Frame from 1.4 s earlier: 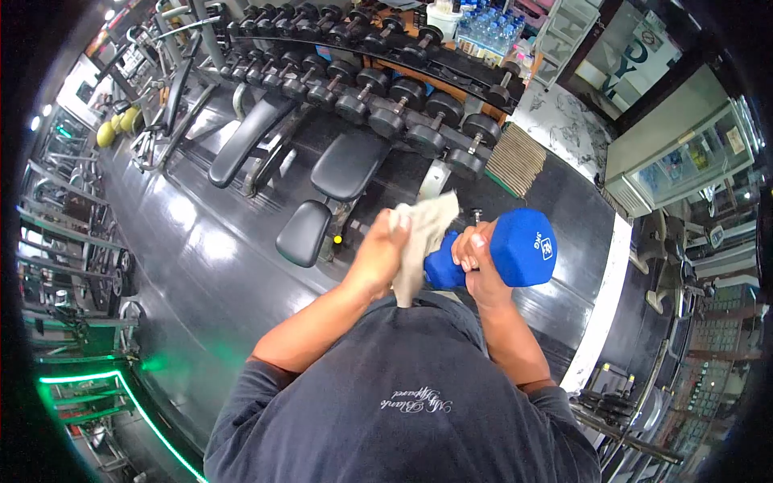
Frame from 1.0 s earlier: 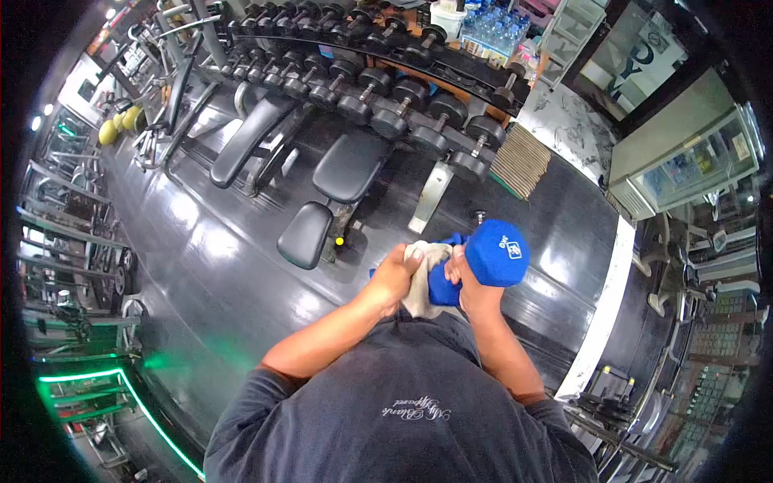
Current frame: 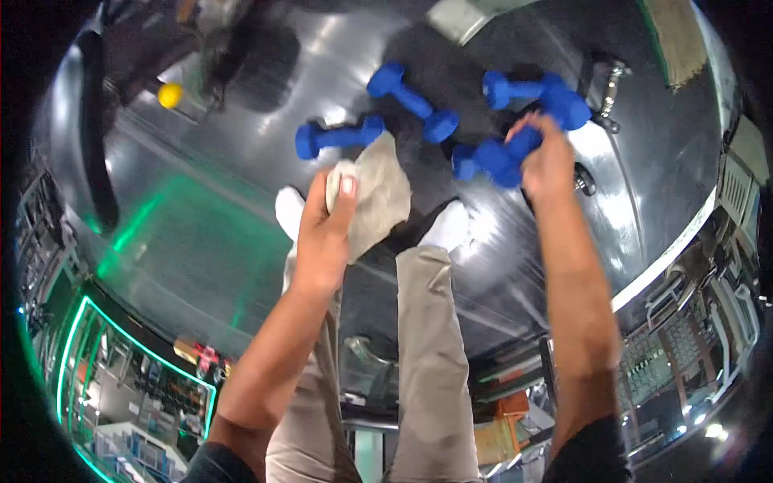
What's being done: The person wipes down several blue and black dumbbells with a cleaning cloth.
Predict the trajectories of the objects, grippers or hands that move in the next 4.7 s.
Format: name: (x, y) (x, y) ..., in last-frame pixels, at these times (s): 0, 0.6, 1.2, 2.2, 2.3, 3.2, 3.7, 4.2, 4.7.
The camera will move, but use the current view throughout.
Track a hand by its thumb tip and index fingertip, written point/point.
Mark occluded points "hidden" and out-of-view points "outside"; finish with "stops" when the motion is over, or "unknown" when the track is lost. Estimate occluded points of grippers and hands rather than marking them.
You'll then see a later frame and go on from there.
beige cleaning cloth: (374, 196) (362, 166) (480, 120) (551, 267) (542, 277) hidden hidden hidden hidden
blue hex dumbbell: (529, 138) (512, 35) (502, 35) stops
blue hex dumbbell: (522, 89) (522, 89) (522, 89) (490, 129) (484, 143) hidden hidden hidden hidden
left hand: (347, 179)/(356, 172) (339, 155)/(352, 155) (468, 84)/(480, 104) (511, 144)/(507, 126) (507, 164)/(500, 147) unknown
right hand: (532, 115)/(532, 115) (504, 28)/(520, 30) (490, 108)/(481, 104) (554, 268)/(551, 252) (544, 279)/(542, 261) unknown

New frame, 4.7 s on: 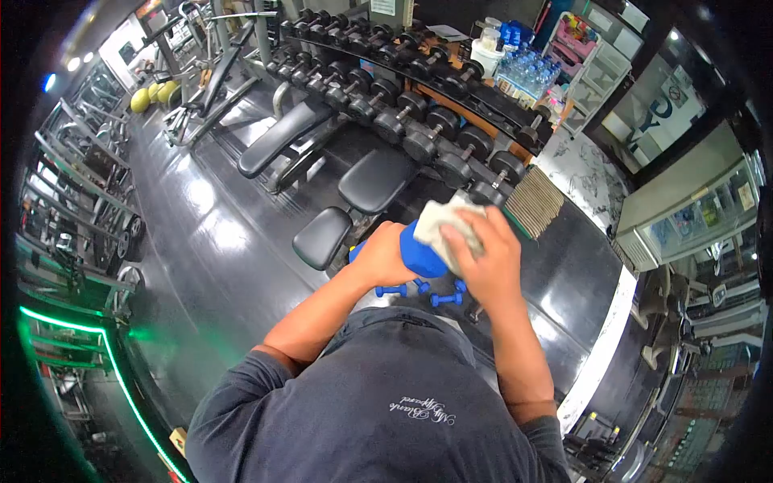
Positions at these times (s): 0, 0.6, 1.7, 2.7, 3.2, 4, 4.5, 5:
beige cleaning cloth: (444, 227) (502, 262) (389, 231) (409, 253) (431, 237) (481, 277) (477, 282) (476, 287)
blue hex dumbbell: (400, 251) (380, 222) (363, 248) (374, 234) (398, 235) (444, 256) (462, 271) (467, 265)
left hand: (430, 271)/(428, 253) (364, 178)/(353, 203) (361, 189)/(408, 174) (346, 208)/(418, 143) (398, 185)/(424, 187) (429, 251)/(430, 255) (457, 277)/(455, 277) (464, 268)/(458, 265)
right hand: (441, 237)/(448, 217) (504, 271)/(518, 250) (409, 259)/(401, 235) (427, 274)/(408, 257) (445, 263)/(423, 247) (484, 283)/(482, 276) (479, 283)/(478, 284) (479, 286)/(477, 287)

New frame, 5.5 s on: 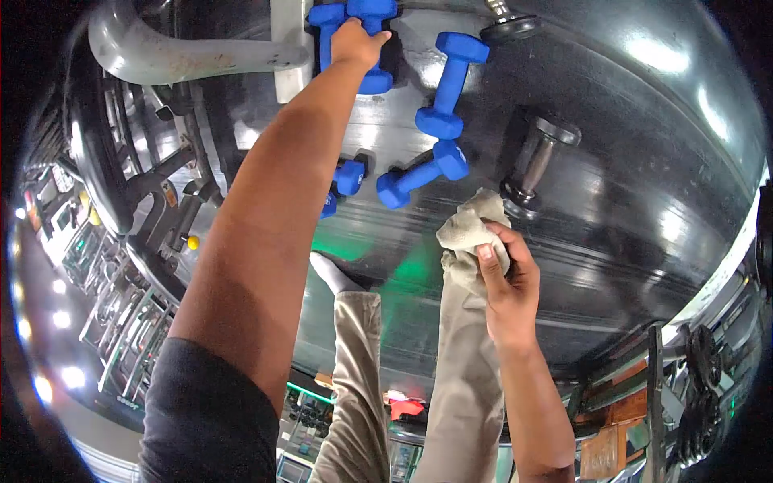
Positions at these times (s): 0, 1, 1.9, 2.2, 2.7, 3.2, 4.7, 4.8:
beige cleaning cloth: (473, 234) (458, 264) hidden hidden hidden hidden hidden hidden
blue hex dumbbell: (451, 85) (414, 122) outside hidden hidden hidden hidden hidden
left hand: (389, 34)/(357, 28) (439, 126)/(422, 123) outside unknown
right hand: (482, 247)/(480, 228) (475, 286)/(473, 260) unknown

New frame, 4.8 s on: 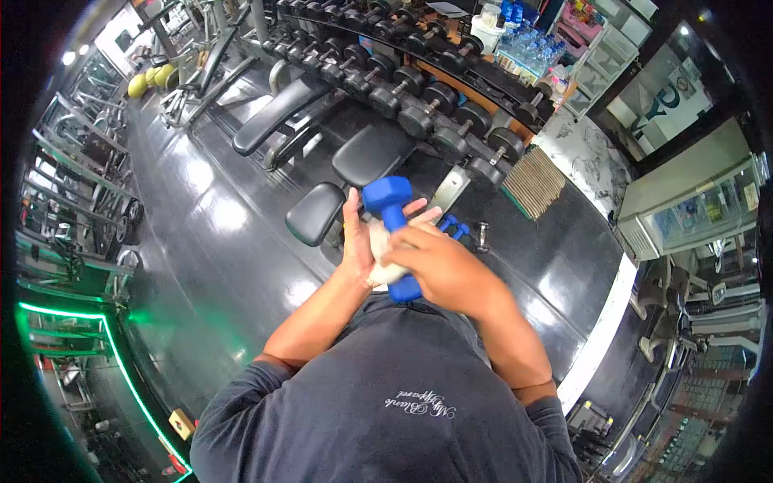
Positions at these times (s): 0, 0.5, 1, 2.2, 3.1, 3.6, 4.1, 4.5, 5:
beige cleaning cloth: (386, 255) (437, 227) (425, 241) (487, 277) (474, 290) (474, 289) (477, 287) (471, 289) (464, 296)
blue hex dumbbell: (396, 235) (399, 215) (402, 218) (479, 230) (469, 245) stops
blue hex dumbbell: (440, 278) (440, 278) (440, 278) (440, 278) (440, 278) (440, 278) (440, 278) (440, 278) (415, 282)
left hand: (346, 189)/(425, 202) (400, 179)/(405, 198) (410, 193)/(400, 207) (487, 228)/(481, 227) (474, 246)/(469, 242) (474, 244)/(467, 237) (472, 252)/(471, 246) (446, 281)/(446, 273) (428, 283)/(419, 280)
right hand: (418, 262)/(391, 252) (448, 255)/(439, 235) (429, 275)/(420, 270) (494, 276)/(492, 270) (477, 292)/(477, 290) (477, 292)/(477, 290) (480, 288)/(480, 287) (475, 290)/(476, 289) (470, 296)/(469, 294)

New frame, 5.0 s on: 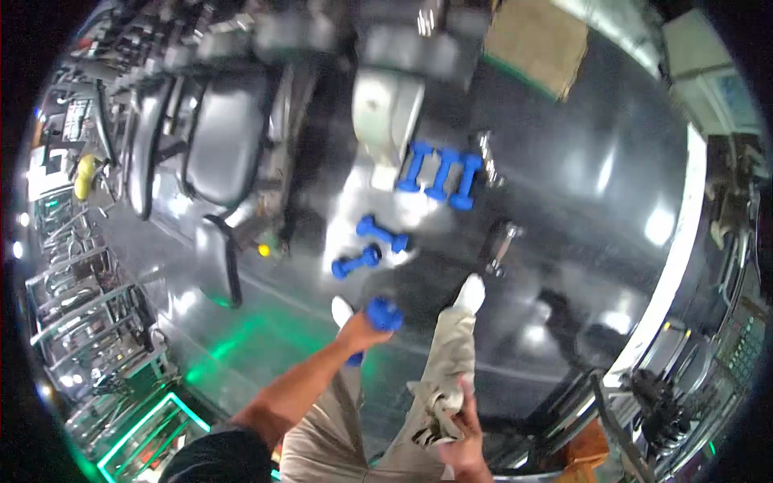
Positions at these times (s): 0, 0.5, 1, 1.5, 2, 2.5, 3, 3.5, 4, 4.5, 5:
blue hex dumbbell: (372, 328) outside hidden hidden hidden hidden hidden hidden hidden hidden hidden
left hand: (388, 337)/(376, 327) outside unknown

